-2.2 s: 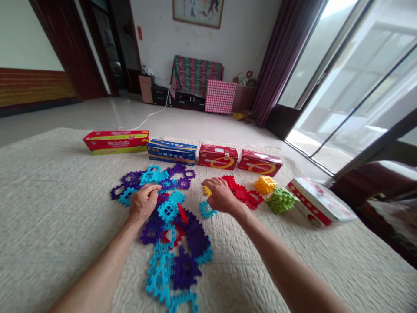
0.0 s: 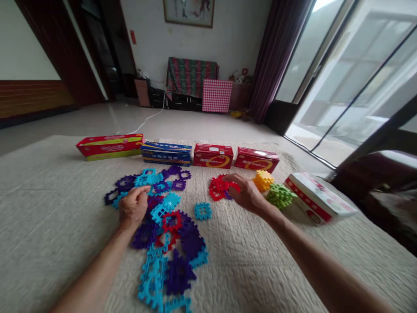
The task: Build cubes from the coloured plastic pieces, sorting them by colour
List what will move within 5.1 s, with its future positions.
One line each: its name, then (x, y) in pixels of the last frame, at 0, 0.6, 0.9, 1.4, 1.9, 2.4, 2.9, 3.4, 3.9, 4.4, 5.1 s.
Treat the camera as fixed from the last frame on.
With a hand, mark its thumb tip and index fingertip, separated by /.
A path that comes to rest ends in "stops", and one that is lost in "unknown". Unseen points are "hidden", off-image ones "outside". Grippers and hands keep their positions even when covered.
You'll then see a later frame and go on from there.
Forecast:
small light blue square piece: (203, 211) hidden hidden hidden hidden hidden (188, 208) stops
solid red plastic piece: hidden (158, 201) (157, 200) (156, 200) (155, 200) (149, 192) (160, 193) (180, 196) (223, 188) stops
left hand: (144, 192)/(150, 189) (148, 194)/(153, 189) (148, 194)/(154, 189) (149, 195)/(154, 187) (157, 200)/(157, 190) (145, 196)/(146, 184) (153, 195)/(157, 190) (171, 198)/(177, 199) (159, 197)/(165, 191) (147, 197)/(150, 192) (150, 195)/(151, 190)
right hand: (233, 187)/(223, 181) (194, 212)/(189, 211) (194, 213)/(189, 211) (193, 213)/(187, 211) (195, 212)/(188, 211) (183, 207)/(176, 205) (182, 207)/(179, 199) (182, 206)/(184, 192) (220, 195)/(221, 184) (232, 202)/(227, 198) (235, 202)/(229, 201)

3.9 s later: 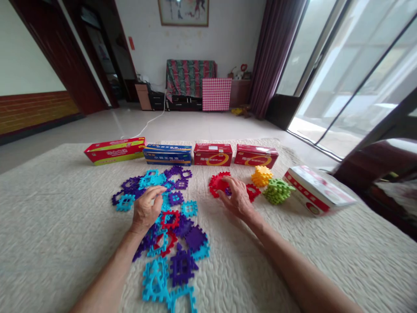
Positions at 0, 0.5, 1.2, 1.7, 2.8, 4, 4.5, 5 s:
small purple square piece: hidden hidden (229, 194) (229, 190) (191, 196) (186, 201) stops
red piece with round hole: (165, 242) (165, 242) (165, 242) (165, 242) (165, 242) (165, 242) (161, 245) (161, 233)
left hand: (161, 195)/(167, 190) (151, 197)/(154, 192) (154, 195)/(154, 190) (154, 195)/(155, 191) stops
right hand: (220, 192)/(220, 181) (232, 198)/(227, 194) (234, 197)/(230, 197) (234, 189)/(230, 189) (191, 208)/(187, 196) (218, 201)/(213, 191) (173, 242)/(167, 245) (175, 225)/(168, 230)

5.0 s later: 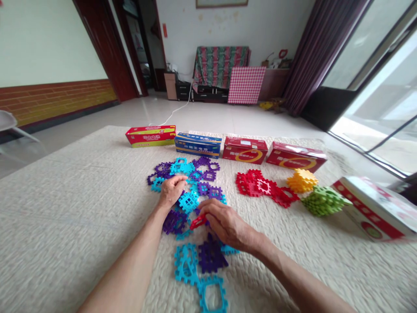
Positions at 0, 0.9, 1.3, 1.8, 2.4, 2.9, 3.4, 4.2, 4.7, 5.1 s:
red piece with round hole: (199, 221) (255, 184) (255, 181) hidden hidden hidden hidden hidden hidden hidden
heap of blue and purple pieces: (190, 207) (190, 207) (190, 207) (190, 204) (189, 204) (192, 206) (193, 204) (196, 216) (194, 216) (195, 213)
left hand: (184, 182)/(187, 179) (184, 182)/(186, 179) (179, 179)/(182, 176) (163, 166)/(158, 162) (172, 172)/(168, 166) (175, 170)/(175, 168) (179, 172)/(180, 168) (179, 162)/(180, 159) (191, 167)/(191, 168) (243, 202)/(245, 192)
right hand: (210, 215)/(202, 219) (257, 193)/(255, 183) (227, 212)/(222, 202) (217, 202)/(217, 188) (207, 195)/(208, 185) (212, 185)/(210, 180) (198, 174)/(201, 167) (212, 186)/(212, 179) (217, 185)/(216, 179) (266, 189)/(266, 178)

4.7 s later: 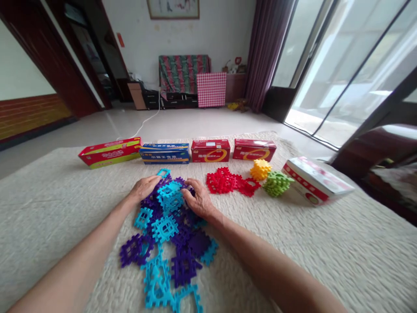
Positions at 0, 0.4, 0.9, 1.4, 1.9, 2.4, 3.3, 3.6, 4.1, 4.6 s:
heap of red pieces: (227, 182) (227, 182) (223, 182) (221, 187) (226, 193) stops
left hand: (160, 177)/(162, 178) (212, 201)/(213, 191) (209, 207)/(214, 201) (214, 205)/(211, 190) (215, 205)/(214, 191) (204, 208)/(212, 190) (204, 208)/(213, 193) stops
right hand: (185, 190)/(184, 184) (230, 184)/(229, 173) (228, 189)/(230, 178) (217, 178)/(220, 173) (237, 191)/(235, 186) (244, 200)/(236, 191) (251, 195)/(242, 181) (239, 193)/(238, 186) (238, 189)/(240, 181) (241, 196)/(240, 189)

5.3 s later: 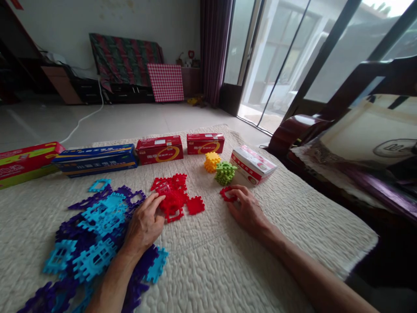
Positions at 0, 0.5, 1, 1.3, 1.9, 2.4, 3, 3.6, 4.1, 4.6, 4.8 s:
red open square piece: (228, 194) (206, 199) (194, 183) (192, 174) (194, 175) (194, 175) (183, 171) (189, 174) stops
heap of red pieces: (174, 197) (174, 197) (174, 197) (174, 197) (169, 200) (163, 202) stops
left hand: (156, 214)/(164, 197) (155, 215)/(164, 197) (155, 214)/(163, 195) (156, 213)/(163, 196) (164, 214)/(168, 198) (153, 211)/(158, 198) (154, 210)/(159, 197) (154, 210)/(160, 196) (156, 208)/(158, 192) (150, 209)/(155, 193) (151, 209)/(157, 193)
right hand: (230, 202)/(227, 196) (211, 210)/(203, 203) (198, 191)/(193, 186) (195, 181)/(191, 178) (176, 191)/(172, 186) (168, 193)/(169, 190) (191, 178)/(186, 174) (191, 181)/(189, 176) (182, 192)/(173, 184) (175, 195)/(169, 192) (174, 196)/(167, 190)

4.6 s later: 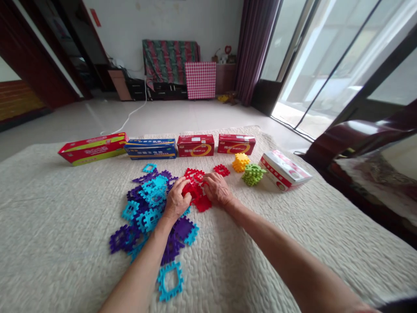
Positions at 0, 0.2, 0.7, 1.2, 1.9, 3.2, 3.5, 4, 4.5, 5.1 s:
red open square piece: hidden hidden hidden (198, 195) (200, 191) (215, 187) (216, 187) (220, 170) stops
right hand: (206, 186)/(201, 182) (205, 186)/(200, 180) (205, 186)/(198, 182) (198, 199)/(191, 189) (198, 195)/(196, 196) (217, 183)/(214, 183) (214, 195)/(215, 182) (224, 177)/(216, 168) (220, 177)/(215, 166) (219, 173)/(219, 167)

